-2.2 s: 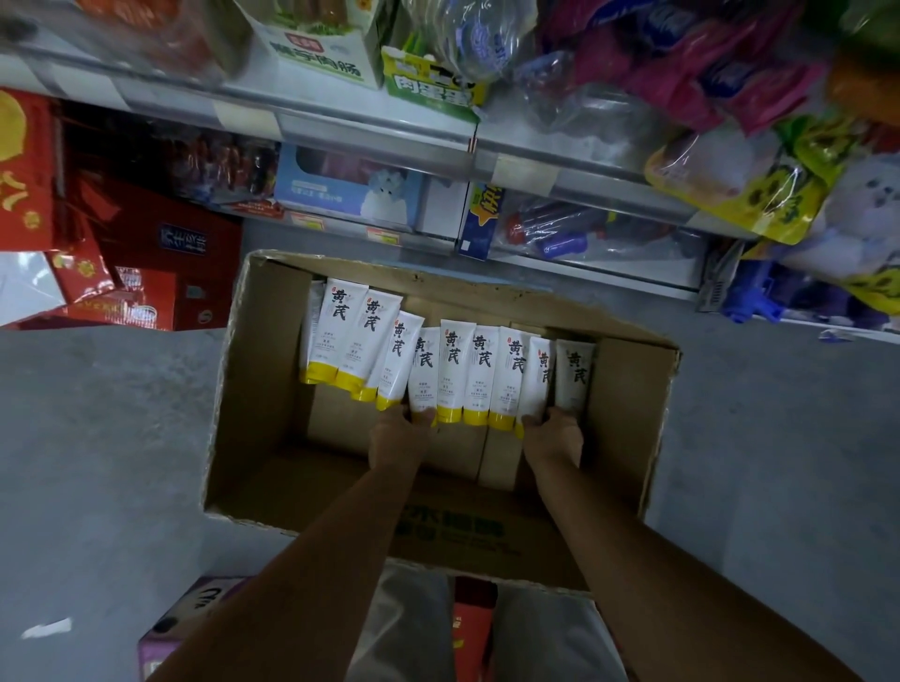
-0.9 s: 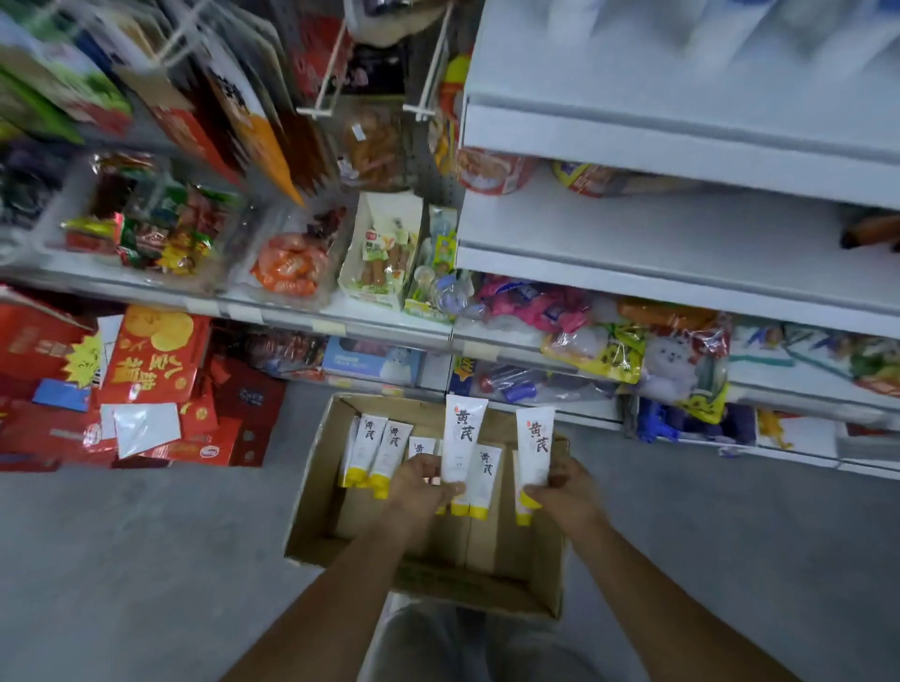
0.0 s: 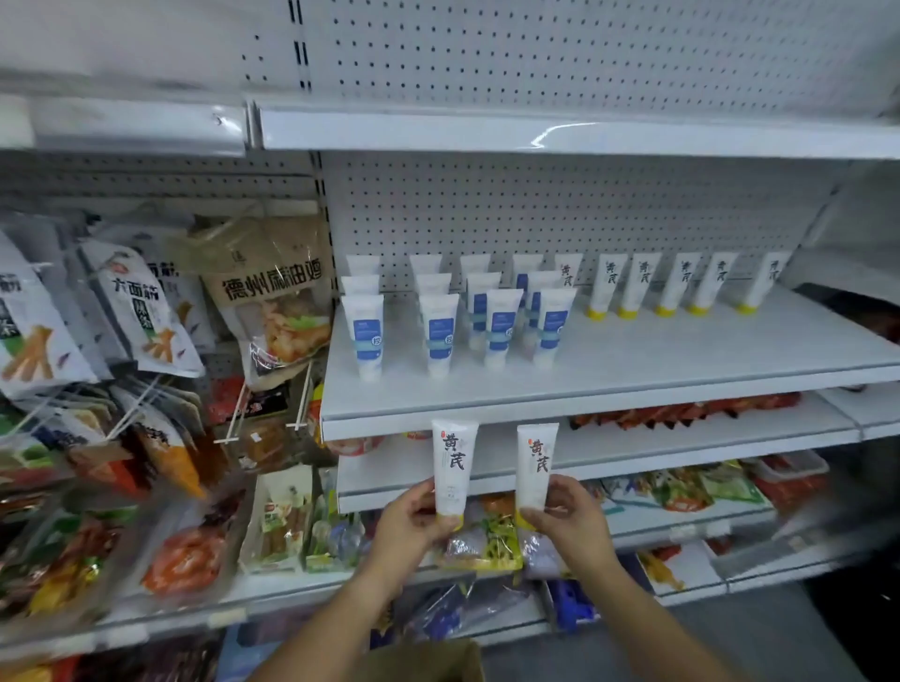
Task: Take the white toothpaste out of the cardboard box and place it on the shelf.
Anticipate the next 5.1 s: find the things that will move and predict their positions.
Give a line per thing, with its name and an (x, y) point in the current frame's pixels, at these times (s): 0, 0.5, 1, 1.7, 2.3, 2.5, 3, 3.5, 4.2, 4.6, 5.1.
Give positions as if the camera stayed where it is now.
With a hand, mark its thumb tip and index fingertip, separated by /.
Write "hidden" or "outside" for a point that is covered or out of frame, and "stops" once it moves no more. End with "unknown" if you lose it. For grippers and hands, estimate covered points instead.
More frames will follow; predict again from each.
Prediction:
white toothpaste tube with yellow cap: (451, 471) (484, 369) (536, 283) (563, 264) (611, 283) (629, 284) (619, 297) (585, 307) (582, 310) (609, 303) (665, 294)
white toothpaste tube with yellow cap: (533, 472) (579, 383) (635, 302) (647, 270) (713, 291) (721, 291) (662, 297) (602, 291) (584, 294) stops
left hand: (457, 530)/(444, 483) (493, 427)/(479, 388) (544, 346)/(525, 291) (561, 322)/(549, 262) (620, 332)/(600, 283) (640, 332)/(623, 286) (638, 341)/(611, 299) (604, 346)/(580, 306) (599, 351)/(574, 312) (623, 344)/(597, 304) (660, 336)/(643, 300)
right hand: (523, 519)/(540, 490) (562, 428)/(583, 397) (613, 351)/(633, 319) (625, 318)/(644, 287) (683, 331)/(701, 302) (693, 330)/(707, 302) (644, 332)/(651, 308) (589, 324)/(598, 304) (571, 325)/(582, 310) (596, 316)/(605, 297) (685, 256)/(684, 238)

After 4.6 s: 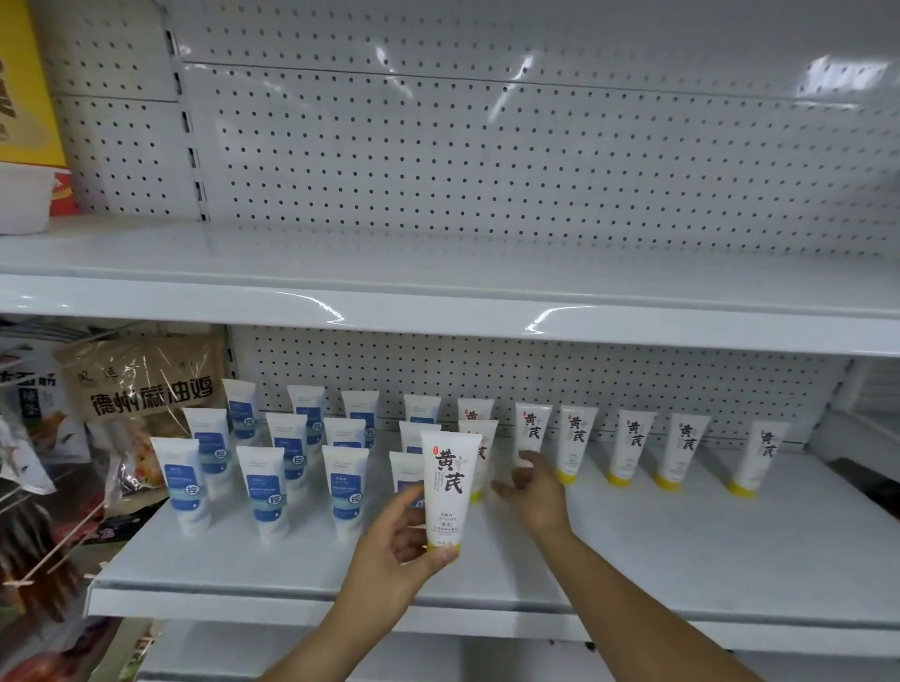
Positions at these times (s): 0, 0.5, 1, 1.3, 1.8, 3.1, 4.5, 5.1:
white toothpaste tube with yellow cap: (449, 489) (540, 484) (538, 469) (541, 465) (540, 460) (539, 458) (538, 465) (538, 465)
left hand: (455, 555)/(433, 489) (541, 539)/(522, 483) (541, 518)/(524, 470) (545, 512)/(532, 465) (544, 499)/(536, 463) (544, 494)/(533, 470) (448, 616)/(416, 563) outside
right hand: (492, 484)/(515, 457) (553, 440)/(557, 414) (552, 455)/(551, 425) (553, 451)/(553, 424) (549, 452)/(547, 424) (548, 454)/(547, 428) (531, 595)/(539, 545) outside

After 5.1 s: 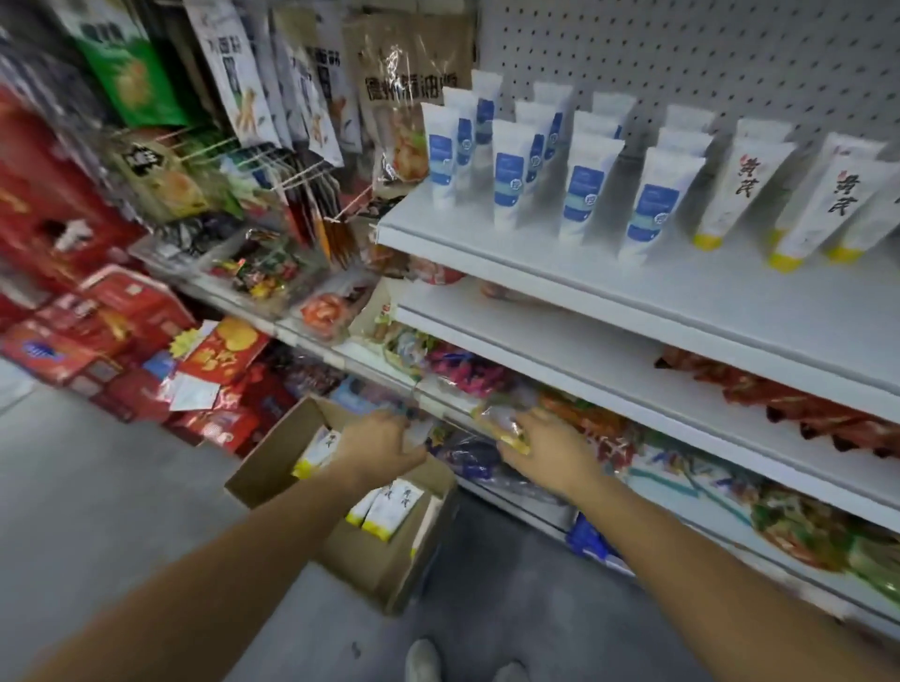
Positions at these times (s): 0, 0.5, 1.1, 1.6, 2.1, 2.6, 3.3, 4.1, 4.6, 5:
white toothpaste tube with yellow cap: hidden (352, 477) (352, 477) (352, 477) (353, 476) (354, 482) (357, 470) (467, 382) (714, 341) (863, 302)
white toothpaste tube with yellow cap: (392, 509) (392, 509) (392, 509) (392, 509) (396, 502) (392, 502) (396, 491) (525, 418) (822, 419) outside
left hand: (429, 444)/(409, 427) (358, 498)/(344, 490) (325, 495)/(323, 496) (325, 497)/(333, 491) (347, 498)/(341, 490) (347, 505)/(345, 497) (349, 501)/(347, 483) (448, 418)/(458, 372) (679, 396)/(695, 331) (826, 364)/(846, 283)
right hand: (499, 445)/(503, 413) (411, 479)/(423, 463) (369, 501)/(378, 505) (375, 524)/(386, 529) (380, 519)/(395, 526) (379, 521)/(398, 519) (381, 515)/(403, 509) (501, 454)/(535, 431) (767, 456)/(849, 433) outside

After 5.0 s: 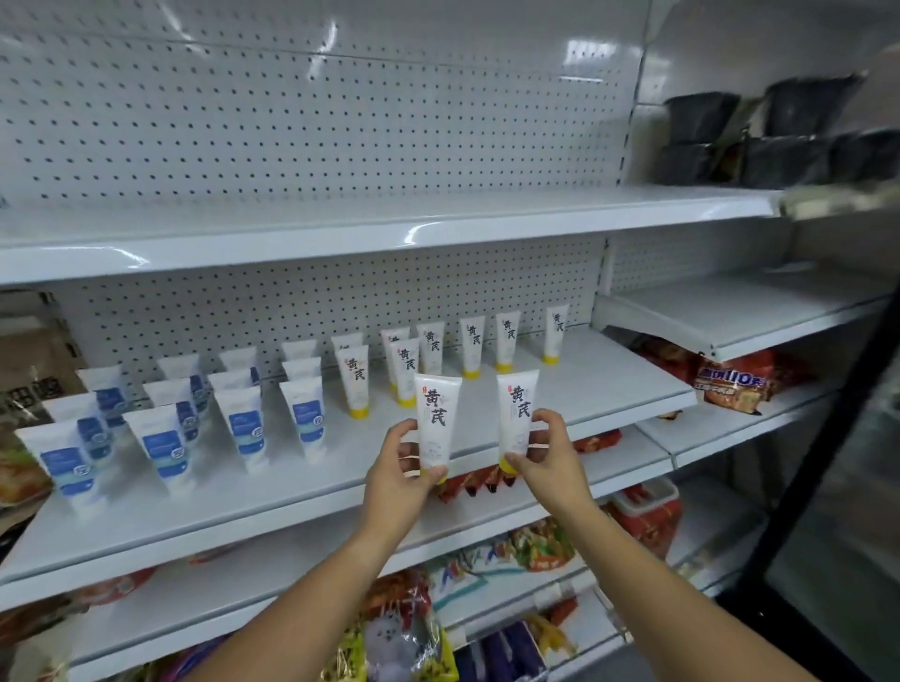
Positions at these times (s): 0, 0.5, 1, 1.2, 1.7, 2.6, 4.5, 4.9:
white toothpaste tube with yellow cap: (436, 425) (424, 389) (418, 385) (418, 385) (415, 386) (443, 376) hidden hidden
white toothpaste tube with yellow cap: (515, 418) (481, 375) (455, 362) (449, 362) (442, 366) stops
left hand: (443, 467)/(421, 423) (432, 424)/(411, 387) (424, 420)/(405, 383) (426, 419)/(407, 384) (426, 418)/(404, 386) (453, 409)/(433, 378) unknown
right hand: (510, 456)/(528, 418) (475, 406)/(490, 374) (454, 389)/(465, 360) (448, 390)/(458, 361) (442, 392)/(450, 367) (477, 352)/(480, 340) unknown

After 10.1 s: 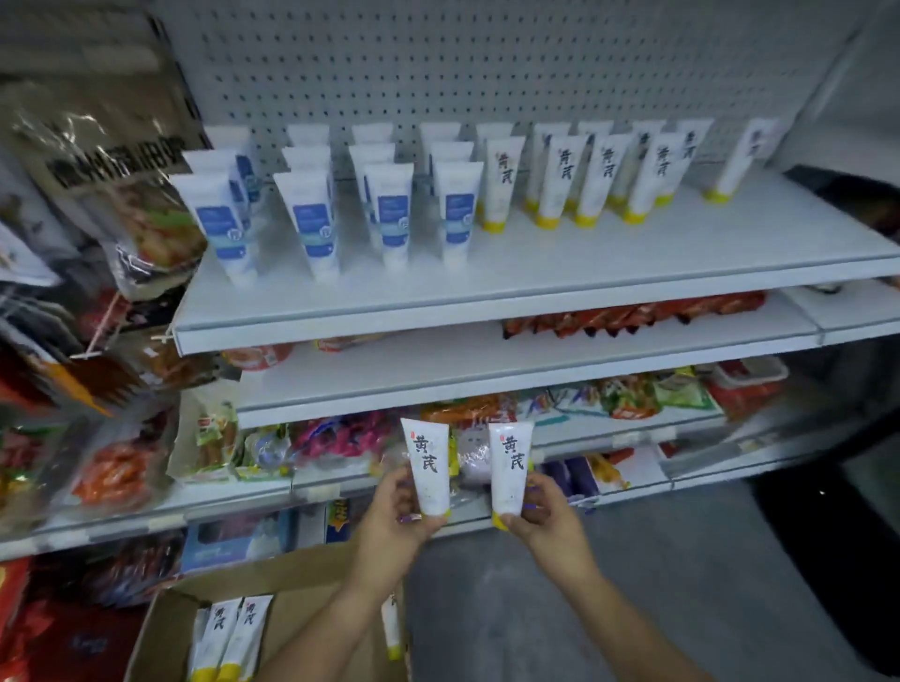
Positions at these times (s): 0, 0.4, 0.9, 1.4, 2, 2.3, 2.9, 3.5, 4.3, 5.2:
white toothpaste tube with yellow cap: (429, 468) (595, 359) (664, 277) (667, 218) (667, 209) (668, 211) (669, 212) (704, 194) (765, 174) (749, 179)
white toothpaste tube with yellow cap: (509, 471) (676, 366) (756, 271) (741, 198) (702, 184) (689, 185) (687, 181) (729, 155) stops
left hand: (447, 522)/(424, 474) (621, 422)/(599, 370) (689, 333)/(672, 285) (687, 261)/(665, 221) (698, 245)/(679, 208) (699, 243)/(684, 208) (700, 243)/(681, 210) (729, 227)/(715, 196) (781, 210)/(768, 185) (762, 211)/(744, 189)
right hand: (507, 526)/(516, 487) (667, 416)/(689, 377) (736, 314)/(766, 278) (727, 233)/(750, 204) (701, 217)/(715, 193) (688, 211)/(701, 196) (683, 209)/(696, 189) (770, 153)/(771, 135) (798, 153)/(807, 124) (782, 161)/(795, 134)

